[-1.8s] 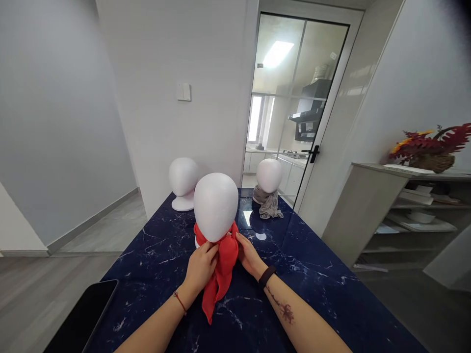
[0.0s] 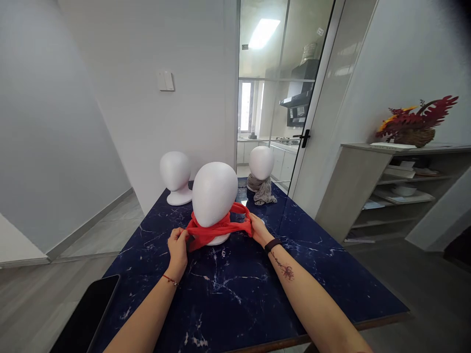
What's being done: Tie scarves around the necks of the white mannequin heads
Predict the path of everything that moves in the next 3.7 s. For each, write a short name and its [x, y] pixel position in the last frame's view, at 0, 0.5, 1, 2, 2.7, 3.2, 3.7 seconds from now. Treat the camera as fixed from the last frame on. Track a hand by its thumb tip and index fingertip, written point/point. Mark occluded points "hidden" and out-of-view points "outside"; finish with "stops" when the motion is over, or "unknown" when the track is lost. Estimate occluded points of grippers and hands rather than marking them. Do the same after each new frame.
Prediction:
white mannequin head: [214, 200] [214, 200] [214, 200] [222, 201] [220, 203] [219, 203] [159, 201]
red scarf: [219, 230] [215, 231] [214, 230] [216, 232] [213, 239] [220, 247] [218, 251]
right hand: [246, 211]/[247, 214] [253, 209]/[256, 208] [253, 216]/[257, 210] [242, 224]/[238, 217] [238, 229]/[230, 224] [242, 227]/[235, 228] [248, 225]/[239, 217]

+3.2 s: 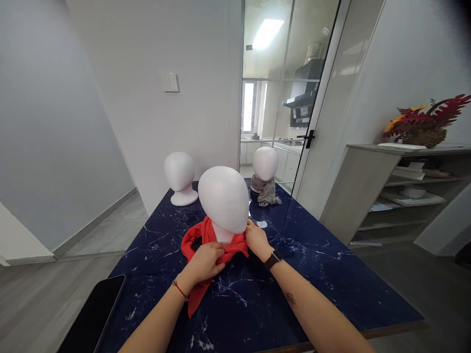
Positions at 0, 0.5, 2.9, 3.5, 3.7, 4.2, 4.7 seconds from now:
white mannequin head: [224, 204] [163, 200] stops
red scarf: [224, 248] [223, 253] [226, 252] [224, 219] [223, 222] [220, 217] [222, 211]
left hand: [224, 261]/[224, 264] [215, 245]/[215, 239] [222, 239]/[222, 231] [208, 241]/[210, 229] [213, 244]/[215, 231] [235, 246]/[230, 224] [223, 220]/[221, 218]
right hand: [246, 229]/[240, 229] [252, 226]/[243, 218] unknown

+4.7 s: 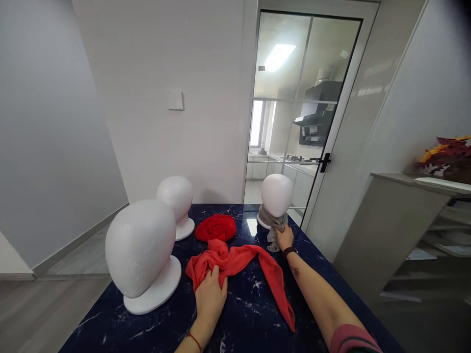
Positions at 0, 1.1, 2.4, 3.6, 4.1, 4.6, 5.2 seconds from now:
white mannequin head: [276, 198] outside outside [240, 329] stops
red scarf: [221, 262] [209, 280] [173, 337] stops
gray scarf: [274, 227] outside outside outside outside hidden outside
left hand: [222, 275]/[219, 268] [226, 318]/[227, 293] outside outside outside outside outside
right hand: [276, 227]/[279, 226] outside outside [322, 322]/[318, 304] [237, 203]/[236, 221] unknown

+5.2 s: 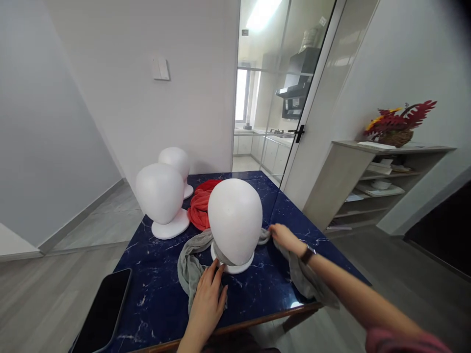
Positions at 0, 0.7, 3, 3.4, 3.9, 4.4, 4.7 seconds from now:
white mannequin head: [235, 224] [235, 224] [212, 229] [147, 249] [147, 248] [147, 244] [146, 244]
gray scarf: [196, 261] [233, 301] [269, 246] [219, 265] [222, 257] stops
right hand: [272, 235]/[268, 235] [262, 270]/[253, 274] [281, 224]/[281, 231] [241, 267]/[243, 243] [240, 270]/[237, 252] [251, 280]/[246, 272] [254, 272]/[250, 267]

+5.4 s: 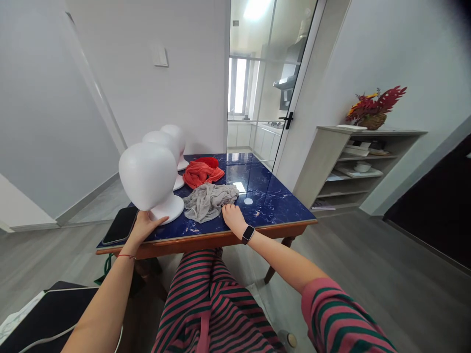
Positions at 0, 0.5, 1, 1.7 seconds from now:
left hand: [167, 215]/[156, 200] [167, 214]/[154, 199] [156, 215]/[139, 201] [207, 214]/[207, 202]
right hand: [227, 211]/[225, 210] [225, 211]/[225, 209] [227, 212]/[226, 211] [231, 210]/[231, 201]

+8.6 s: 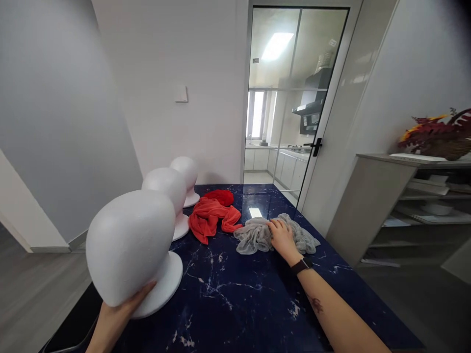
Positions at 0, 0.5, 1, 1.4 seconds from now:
white mannequin head: [135, 251] [224, 215] [223, 220] [222, 225]
gray scarf: [274, 235] [287, 234] [285, 231] [283, 232]
left hand: [151, 282]/[135, 269] [230, 247]/[211, 225] unknown
right hand: [277, 237]/[265, 225] [267, 237]/[266, 236] [270, 219]/[264, 220] [288, 217]/[284, 218]

